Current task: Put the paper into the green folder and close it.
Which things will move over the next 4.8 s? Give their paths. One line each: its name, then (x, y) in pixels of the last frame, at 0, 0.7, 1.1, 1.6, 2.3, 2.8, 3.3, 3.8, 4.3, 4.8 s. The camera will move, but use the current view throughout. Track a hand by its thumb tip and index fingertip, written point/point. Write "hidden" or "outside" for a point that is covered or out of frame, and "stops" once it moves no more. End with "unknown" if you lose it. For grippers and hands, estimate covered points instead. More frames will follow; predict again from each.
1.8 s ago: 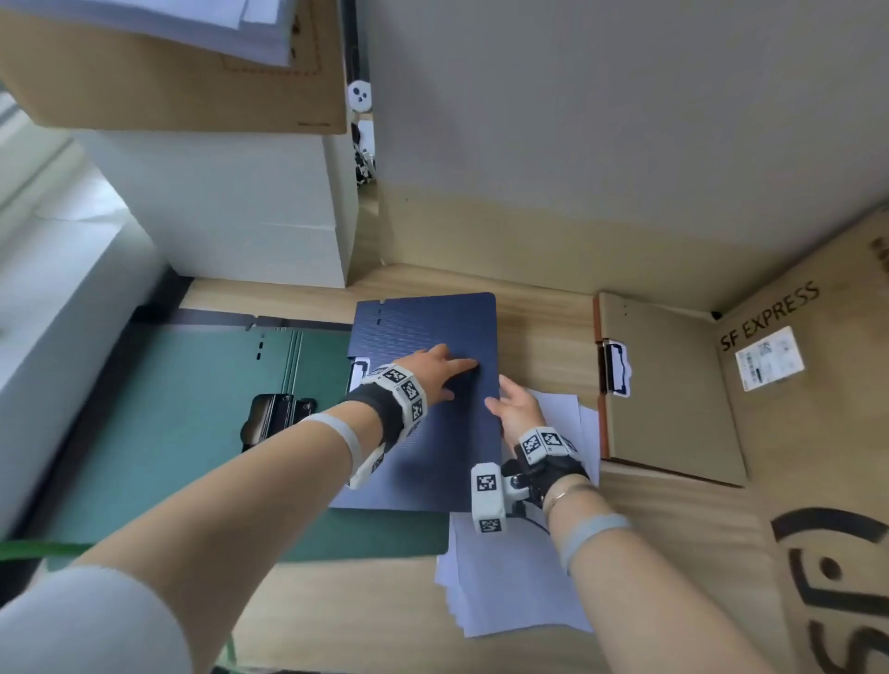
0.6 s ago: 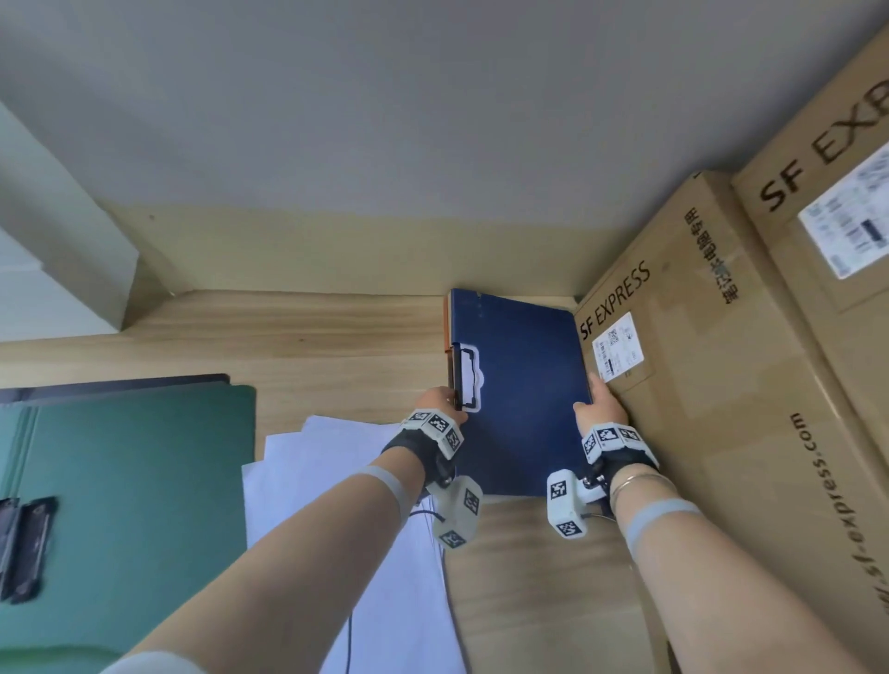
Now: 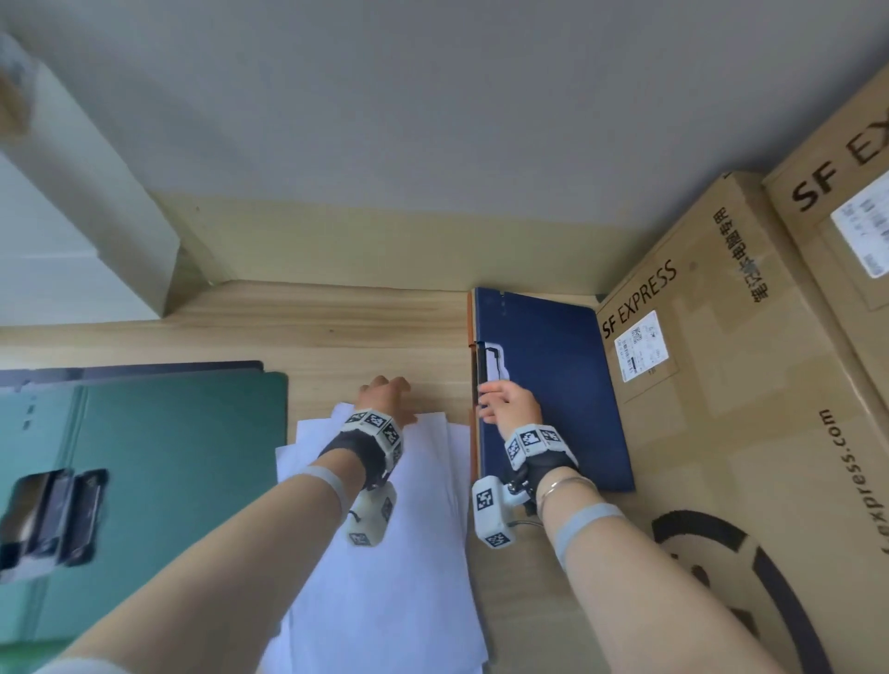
white paper sheets: (382, 542) (390, 551) (393, 529) (383, 492) (301, 469) (230, 480) (213, 493) (217, 488) (227, 496) (222, 490)
left hand: (414, 414)/(405, 386) (347, 461)/(359, 420) (355, 427)/(340, 415) (318, 427)/(304, 425) (218, 417)/(218, 439) (124, 439)/(146, 454) (100, 456)/(101, 472) (112, 486)/(105, 473) (93, 506)/(75, 490) (78, 497)/(71, 485)
right hand: (502, 399)/(482, 392) (448, 434)/(448, 417) (421, 449)/(434, 436) (443, 433)/(449, 444) (355, 422)/(367, 428) (273, 449)/(291, 449) (261, 452)/(277, 451) (257, 459)/(272, 452) (261, 470)/(278, 466) (252, 468)/(271, 462)

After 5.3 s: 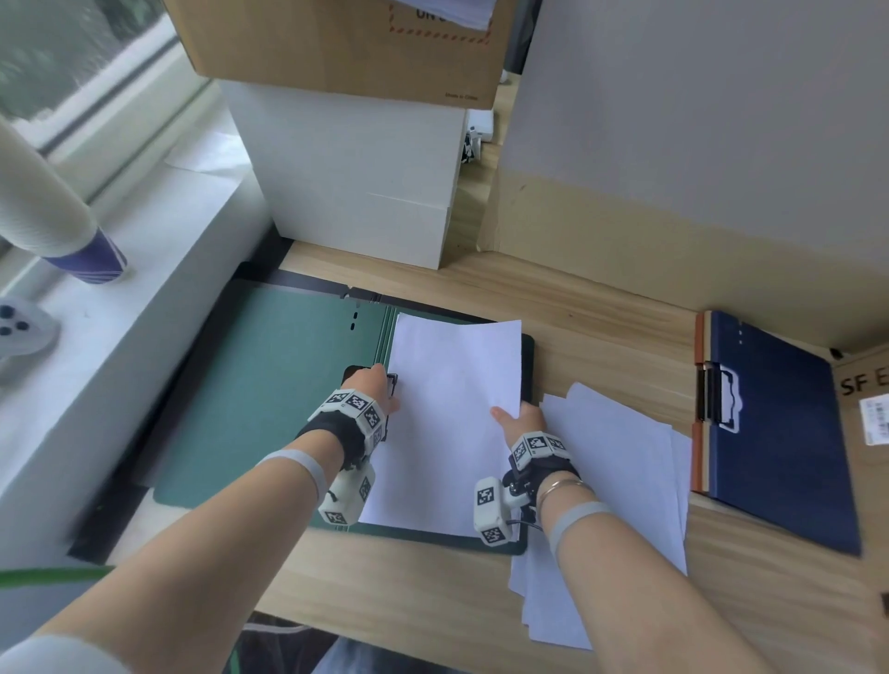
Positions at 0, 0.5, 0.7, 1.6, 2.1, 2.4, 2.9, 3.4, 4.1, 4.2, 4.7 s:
dark green folder: (340, 410) (340, 410) (340, 410) (351, 403) (418, 421) (420, 423) (445, 416) (516, 430) (594, 417) (641, 412) (779, 444)
white paper sheets: (447, 422) (449, 425) (448, 426) (464, 419) (506, 435) (506, 438) (530, 441) hidden hidden hidden hidden
left hand: (389, 396)/(374, 382) (395, 401)/(378, 385) (394, 400)/(377, 385) (402, 391)/(385, 377) (316, 381)/(297, 376) (304, 383)/(280, 370) (299, 318)/(326, 305) (584, 392)/(602, 385) (558, 375)/(566, 342) (579, 377)/(580, 335) (715, 427)/(700, 423)
right hand: (496, 407)/(502, 408) (494, 411)/(505, 411) (492, 411)/(506, 412) (541, 387)/(536, 398) (586, 401)/(580, 402) (585, 408)/(577, 414) (609, 412)/(604, 414) (628, 390)/(581, 409) (684, 436)/(689, 411) (731, 436)/(738, 415) (870, 477)/(862, 460)

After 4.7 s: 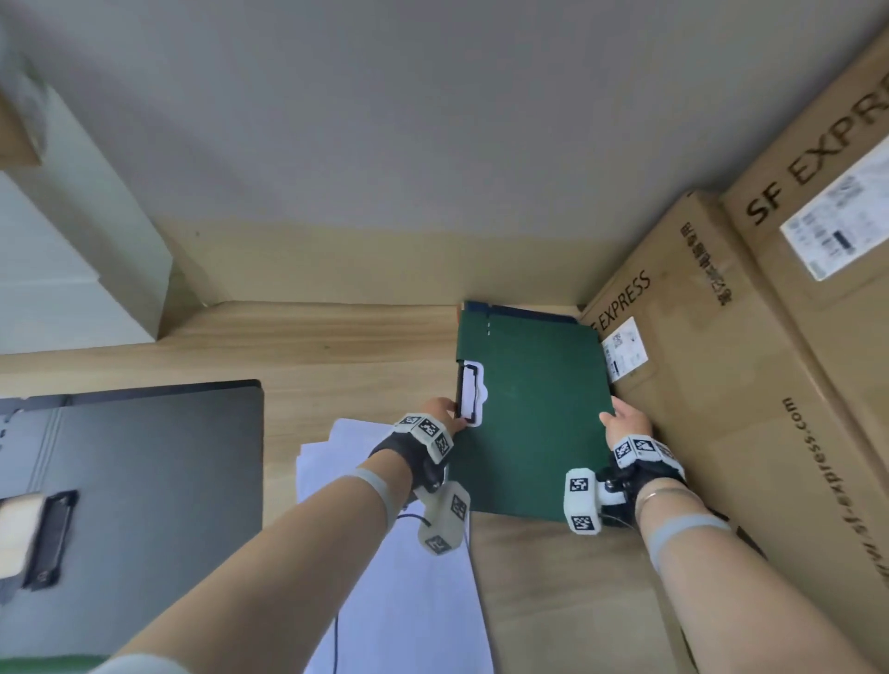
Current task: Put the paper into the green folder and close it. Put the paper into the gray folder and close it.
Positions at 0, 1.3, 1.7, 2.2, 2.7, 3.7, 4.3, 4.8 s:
white paper sheets: (396, 556) (396, 556) (386, 567) (376, 559) (376, 527) (241, 493) (184, 502) (169, 518)
left hand: (464, 423)/(459, 420) (385, 448)/(372, 411) (338, 495)/(344, 436) (331, 451)/(322, 446) (319, 446)/(299, 428) (163, 418)/(175, 440) (74, 493)/(59, 489) (64, 527)/(40, 516)
right hand: (602, 419)/(599, 403) (476, 409)/(460, 403) (444, 453)/(447, 430) (430, 462)/(440, 457) (442, 445)/(442, 441) (312, 450)/(323, 445) (248, 470)/(277, 465) (236, 488)/(274, 479)

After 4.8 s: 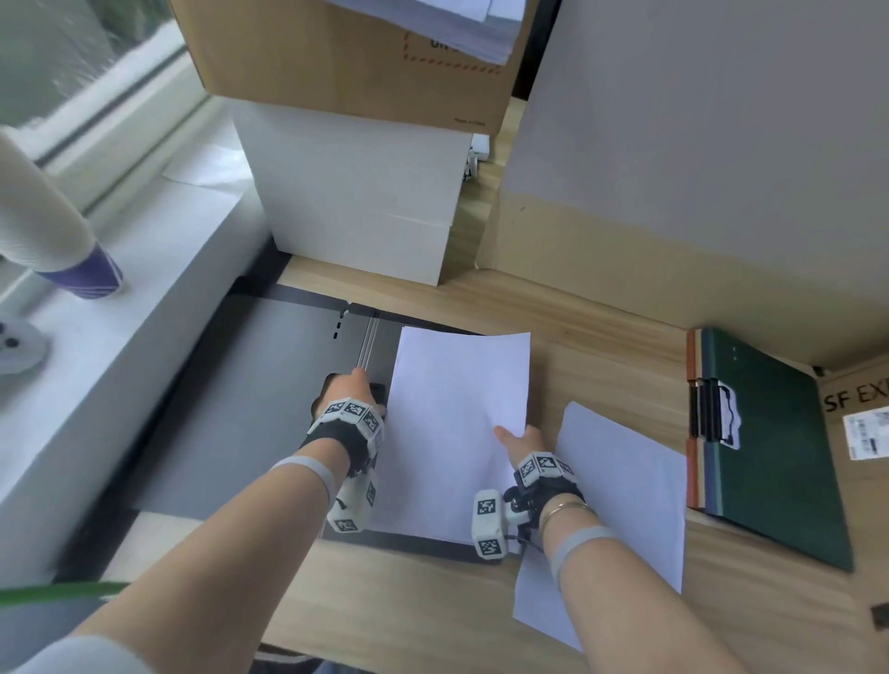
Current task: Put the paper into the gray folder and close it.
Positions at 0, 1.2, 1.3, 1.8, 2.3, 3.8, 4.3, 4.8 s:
gray folder: (322, 421) (322, 421) (322, 421) (335, 417) (420, 430) (519, 450) (621, 432) (773, 460)
white paper sheets: (451, 432) (430, 430) (431, 431) (446, 429) (509, 440) hidden hidden hidden
left hand: (379, 410)/(363, 396) (369, 400)/(356, 397) (371, 398)/(358, 393) (382, 403)/(365, 389) (329, 386)/(315, 382) (585, 433)/(612, 416) (560, 385)/(557, 348) (683, 437)/(692, 446)
right hand: (499, 428)/(517, 431) (476, 425)/(486, 427) (475, 425)/(488, 429) (512, 401)/(518, 398) (585, 412)/(596, 405) (588, 446)/(585, 416) (717, 445)/(717, 424) (870, 487)/(863, 467)

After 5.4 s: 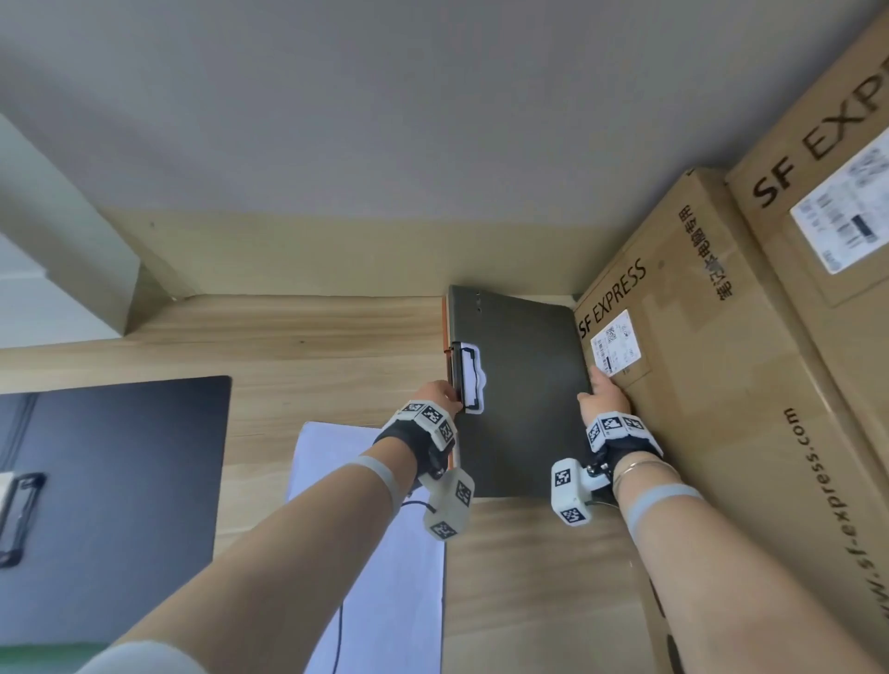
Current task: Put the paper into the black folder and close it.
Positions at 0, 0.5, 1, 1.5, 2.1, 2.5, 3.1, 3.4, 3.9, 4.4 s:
black folder with olive cover: (76, 507) (76, 507) (76, 507) (76, 507) (76, 507) (76, 507) (67, 515) (132, 499) (111, 510) (83, 518)
white paper sheets: (364, 556) (364, 556) (372, 557) (341, 531) (269, 510) (178, 503) (203, 486) (240, 485) (231, 486) (212, 494)
left hand: (455, 407)/(458, 405) (412, 425)/(405, 394) (317, 470)/(318, 428) (268, 451)/(261, 448) (178, 443)/(187, 446) (77, 432)/(94, 434) (61, 517)/(39, 497) (136, 499)/(114, 478) (124, 492)/(113, 480) (122, 490)/(109, 477)
right hand: (587, 398)/(593, 366) (515, 390)/(497, 375) (437, 424)/(423, 411) (386, 451)/(403, 468) (328, 434)/(338, 455) (243, 473)/(262, 473) (255, 469)/(277, 467) (288, 477)/(304, 476) (282, 477)/(297, 478) (262, 476)/(279, 477)

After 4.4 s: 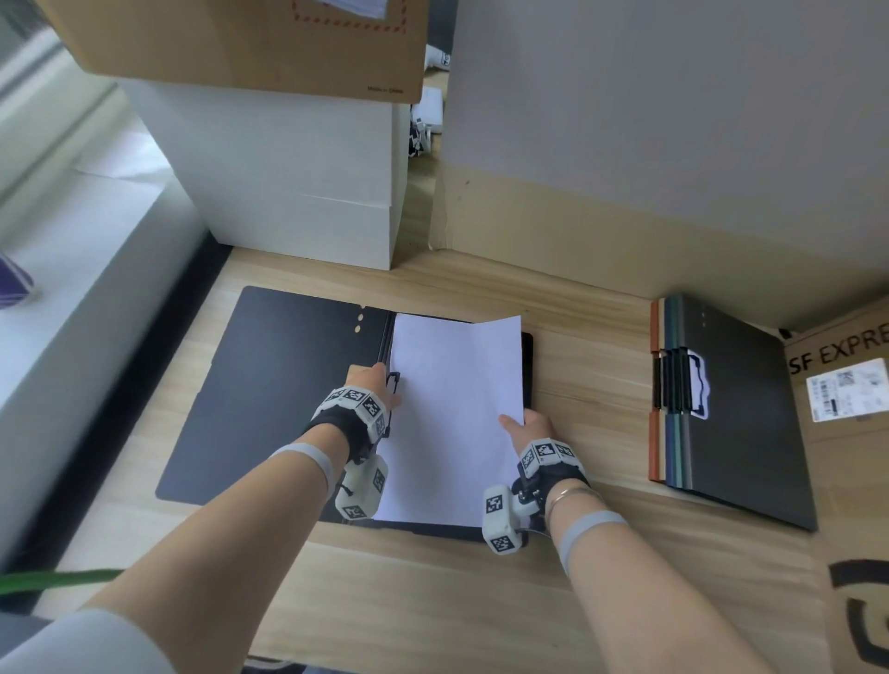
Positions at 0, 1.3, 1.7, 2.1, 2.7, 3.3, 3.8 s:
black folder with olive cover: (361, 407) (420, 425) (429, 425) (445, 411) (528, 435) (676, 394) (749, 418)
white paper sheets: (451, 418) (508, 428) (514, 432) (525, 426) hidden hidden hidden
left hand: (395, 394)/(377, 381) (320, 395)/(302, 384) (281, 384)/(271, 356) (351, 307)/(368, 301) (581, 425)/(608, 407) (599, 357)/(585, 336) (684, 408)/(664, 405)
right hand: (503, 416)/(505, 421) (583, 411)/(591, 410) (588, 414)/(592, 415) (605, 403)/(595, 412) (589, 435)/(600, 414) (751, 421)/(759, 397) (826, 454)/(825, 431)

